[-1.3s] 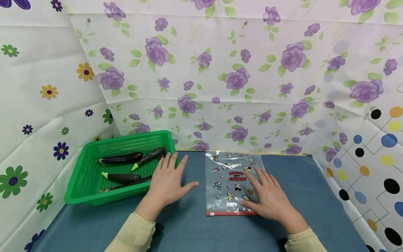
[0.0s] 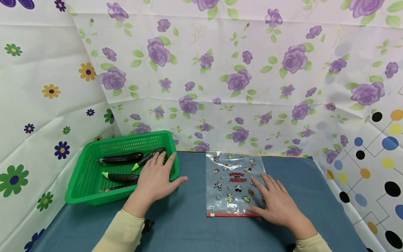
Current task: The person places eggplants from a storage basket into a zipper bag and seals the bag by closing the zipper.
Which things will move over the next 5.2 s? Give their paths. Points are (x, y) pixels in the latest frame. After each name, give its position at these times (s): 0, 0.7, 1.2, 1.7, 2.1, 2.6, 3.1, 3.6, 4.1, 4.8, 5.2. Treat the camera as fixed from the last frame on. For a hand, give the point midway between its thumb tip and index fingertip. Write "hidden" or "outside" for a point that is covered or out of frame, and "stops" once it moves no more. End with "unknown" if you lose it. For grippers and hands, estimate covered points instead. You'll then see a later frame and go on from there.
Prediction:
left hand: (178, 164) (168, 162) (161, 161) (155, 160) (150, 161) (145, 161) (140, 160) (136, 161) (133, 167) (130, 173) (127, 176)
right hand: (246, 190) (247, 191) (249, 193) (250, 195) (250, 197) (253, 200) (255, 201) (256, 202) stops

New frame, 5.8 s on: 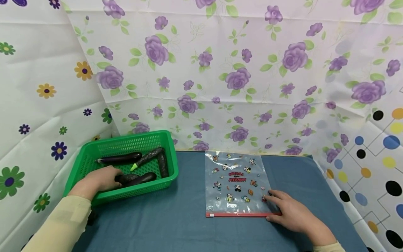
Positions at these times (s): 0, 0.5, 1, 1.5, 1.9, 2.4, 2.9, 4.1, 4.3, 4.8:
dark eggplant with green stem: (123, 178) (123, 178) (122, 176) (122, 174) (122, 171) (123, 169) (124, 165) (124, 159) (126, 157) (128, 155)
left hand: (123, 180) (122, 179) (122, 178) (121, 178) (121, 177) (123, 174) (124, 172) (126, 164) (128, 163) (130, 160)

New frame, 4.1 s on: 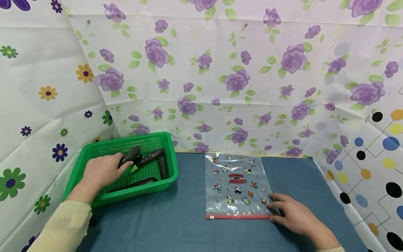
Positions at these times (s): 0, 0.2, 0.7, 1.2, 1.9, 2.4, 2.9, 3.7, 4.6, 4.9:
dark eggplant with green stem: (125, 160) (126, 159) (129, 156) (133, 156) (142, 157) (146, 157) (149, 158) (156, 159) (164, 162) (167, 163)
left hand: (126, 165) (128, 164) (130, 162) (135, 161) (144, 160) (147, 158) (150, 158) (156, 160) (164, 162) (167, 163)

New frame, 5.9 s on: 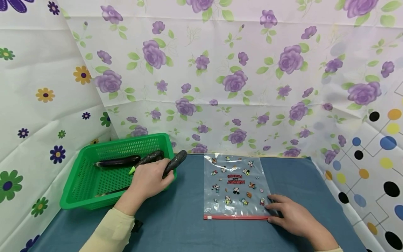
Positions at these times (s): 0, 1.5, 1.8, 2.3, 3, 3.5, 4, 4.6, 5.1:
dark eggplant with green stem: (171, 165) (174, 167) (174, 167) (178, 168) (183, 171) (188, 174) (191, 177) (192, 180) (193, 181)
left hand: (170, 167) (174, 167) (174, 166) (177, 168) (182, 171) (186, 174) (189, 176) (191, 178) (193, 180)

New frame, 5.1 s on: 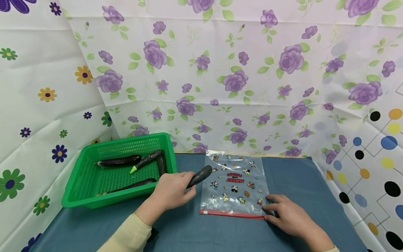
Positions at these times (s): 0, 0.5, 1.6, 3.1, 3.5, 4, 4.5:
dark eggplant with green stem: (194, 181) (198, 185) (207, 197) (216, 209) (214, 209) (215, 209) (219, 212)
left hand: (193, 179) (197, 184) (204, 196) (208, 212) (208, 211) (209, 212) (213, 214)

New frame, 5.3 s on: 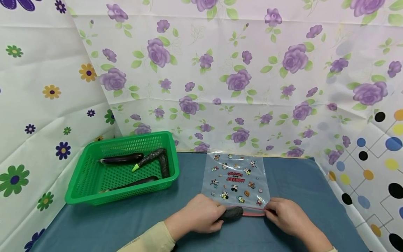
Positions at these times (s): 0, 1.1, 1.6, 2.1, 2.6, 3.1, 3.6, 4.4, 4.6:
dark eggplant with green stem: (225, 214) (220, 211) (219, 207) (217, 204) (215, 203) (213, 202) (215, 201) (220, 200) (220, 200)
left hand: (218, 216) (213, 213) (212, 208) (211, 207) (209, 208) (209, 207) (207, 201) (214, 202) (213, 202)

